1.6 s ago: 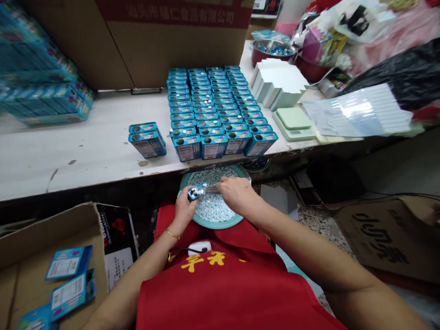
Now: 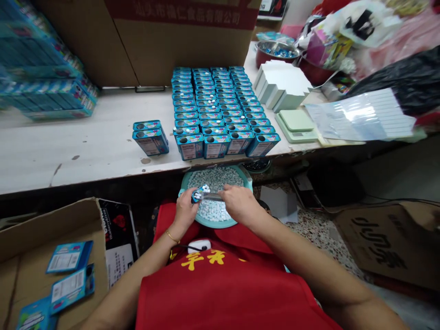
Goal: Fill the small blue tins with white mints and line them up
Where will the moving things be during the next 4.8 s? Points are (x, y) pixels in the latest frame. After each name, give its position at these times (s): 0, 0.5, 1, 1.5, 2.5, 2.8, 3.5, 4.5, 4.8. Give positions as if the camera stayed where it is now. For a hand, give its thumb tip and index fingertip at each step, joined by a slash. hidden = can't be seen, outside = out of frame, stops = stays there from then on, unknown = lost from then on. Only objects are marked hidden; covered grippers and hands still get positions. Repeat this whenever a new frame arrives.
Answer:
metal scoop: (214, 195) (232, 188) (227, 192) (228, 206) (224, 210) (223, 207) (215, 211) (231, 190) (218, 192)
small blue tin: (200, 193) (205, 190) (201, 194) (179, 183) (155, 144) (158, 138) stops
small blue tin: (70, 289) (70, 289) (70, 289) (70, 289) (70, 289) (70, 289) (82, 286) (171, 213) (170, 201)
left hand: (198, 200)/(198, 189) (207, 197)/(202, 188) (195, 200)/(199, 189) (179, 191)/(176, 177) (159, 153)/(136, 127) (156, 160)/(135, 140) (74, 307)/(62, 288) (168, 212)/(164, 201) (172, 203)/(164, 191)
right hand: (228, 197)/(223, 199) (250, 194)/(241, 189) (245, 199)/(236, 192) (244, 210)/(235, 207) (237, 213)/(229, 211) (235, 215)/(231, 210) (221, 221)/(222, 214) (242, 192)/(238, 194) (224, 197)/(218, 196)

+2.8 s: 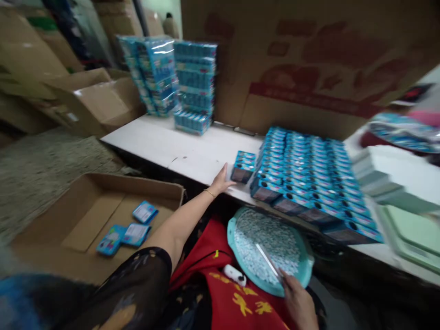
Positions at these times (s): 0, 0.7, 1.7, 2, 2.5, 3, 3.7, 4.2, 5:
metal scoop: (269, 261) (260, 260) (283, 250) (265, 242) (276, 239) (269, 239) (261, 239) (275, 239) (284, 244)
small blue tin: (135, 235) (140, 238) (222, 231) (223, 220) (244, 220) (252, 228) (235, 216) (243, 218) (244, 220)
left hand: (234, 184)/(227, 164) (139, 249)/(141, 230) (233, 231)/(229, 220) (235, 226)/(230, 211) (250, 229)/(248, 217) (254, 236)/(257, 226) (242, 226)/(238, 214) (250, 227)/(248, 216) (249, 228)/(248, 217)
right hand: (282, 281)/(276, 272) (266, 275)/(264, 268) (296, 262)/(290, 261) (270, 251)/(263, 245) (287, 252)/(278, 244) unknown

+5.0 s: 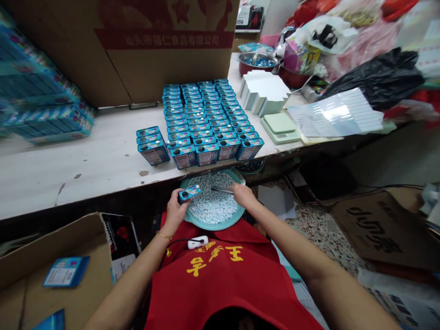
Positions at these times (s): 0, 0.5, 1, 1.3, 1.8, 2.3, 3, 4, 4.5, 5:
metal scoop: (222, 190) (208, 202) (210, 195) (209, 193) (213, 203) (213, 195) (219, 184) (228, 206) (222, 210) (220, 207)
small blue tin: (189, 193) (181, 194) (195, 194) (197, 195) (186, 197) (186, 196) (185, 193) (156, 159) stops
small blue tin: (66, 271) (66, 271) (66, 271) (66, 271) (66, 271) (66, 271) (66, 271) (60, 279) (61, 274) (62, 268)
left hand: (189, 200)/(184, 191) (184, 201)/(176, 193) (193, 202)/(192, 192) (193, 203)/(193, 193) (185, 204)/(182, 195) (187, 202)/(183, 194) (184, 202)/(180, 192) (63, 269)/(36, 275) unknown
right hand: (234, 192)/(227, 193) (221, 206)/(213, 201) (225, 194)/(216, 194) (219, 192)/(215, 193) (223, 204)/(218, 205) (227, 199)/(219, 197) (237, 188)/(227, 186) (237, 208)/(235, 207) (231, 212)/(229, 210) (229, 209)/(225, 208)

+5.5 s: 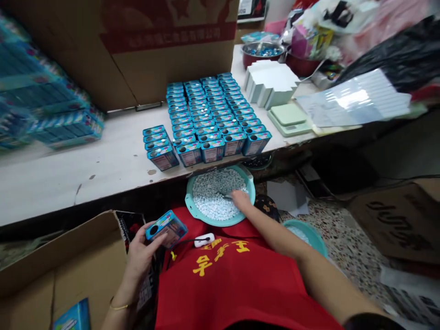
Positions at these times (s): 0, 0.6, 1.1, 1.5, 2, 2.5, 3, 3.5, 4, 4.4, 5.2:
metal scoop: (225, 194) (219, 190) (217, 192) (226, 196) (219, 192) (217, 190) (222, 193) (219, 196) (212, 194) (226, 187) (223, 191)
small blue tin: (166, 229) (190, 197) (208, 195) (195, 194) (190, 192) (206, 192) (191, 193) (189, 192) (203, 193) (196, 194) (195, 192)
left hand: (165, 233)/(157, 223) (193, 202)/(187, 193) (206, 202)/(206, 192) (197, 200)/(192, 191) (193, 198)/(187, 190) (205, 199)/(203, 190) (195, 199)/(189, 191) (193, 198)/(187, 190) (201, 200)/(199, 190) (197, 201)/(194, 192) (197, 198)/(193, 190)
right hand: (235, 196)/(232, 198) (231, 194)/(225, 192) (223, 191)/(220, 192) (237, 196)/(234, 197) (232, 196)/(226, 194) (221, 189)/(219, 189) (234, 195)/(229, 197) (233, 200)/(224, 199) (222, 192)/(218, 193) (236, 190)/(230, 191) (237, 196)/(228, 194)

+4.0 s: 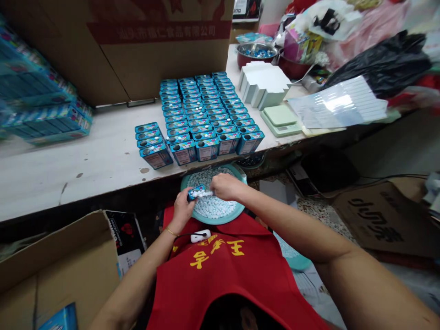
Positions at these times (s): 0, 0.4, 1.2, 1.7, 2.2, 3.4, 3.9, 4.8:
metal scoop: (206, 192) (220, 186) (216, 190) (209, 188) (224, 187) (205, 204) (212, 202) (212, 202)
small blue tin: (150, 142) (150, 142) (150, 142) (150, 142) (150, 142) (150, 143) (149, 141) (144, 105)
small blue tin: (156, 155) (156, 155) (156, 155) (156, 155) (156, 155) (156, 150) (155, 148) (148, 112)
small blue tin: (197, 192) (190, 193) (188, 191) (197, 191) (180, 189) (157, 163) (158, 161) (148, 119)
small blue tin: (148, 135) (148, 135) (148, 135) (148, 135) (148, 135) (146, 136) (143, 135) (142, 101)
small blue tin: (146, 127) (146, 127) (146, 127) (146, 127) (146, 127) (141, 128) (140, 126) (137, 96)
left hand: (194, 199)/(193, 189) (190, 200)/(187, 191) (191, 197)/(186, 189) (196, 199)/(195, 188) (181, 196)/(176, 185) (160, 171)/(154, 138) (160, 169)/(155, 140) (146, 122)/(143, 100)
right hand: (216, 191)/(212, 192) (229, 188)/(223, 190) (230, 194)/(221, 193) (217, 189)/(213, 188) (236, 189)/(229, 191) (218, 202)/(211, 205) (166, 157)/(159, 150) unknown

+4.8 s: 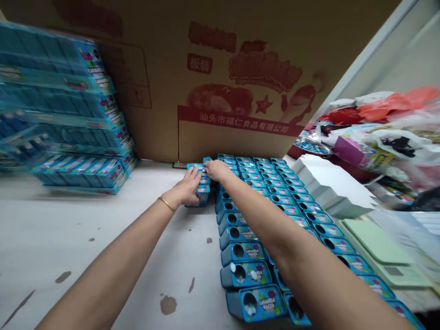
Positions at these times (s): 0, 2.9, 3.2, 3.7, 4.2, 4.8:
metal scoop: outside outside outside outside (283, 329) outside

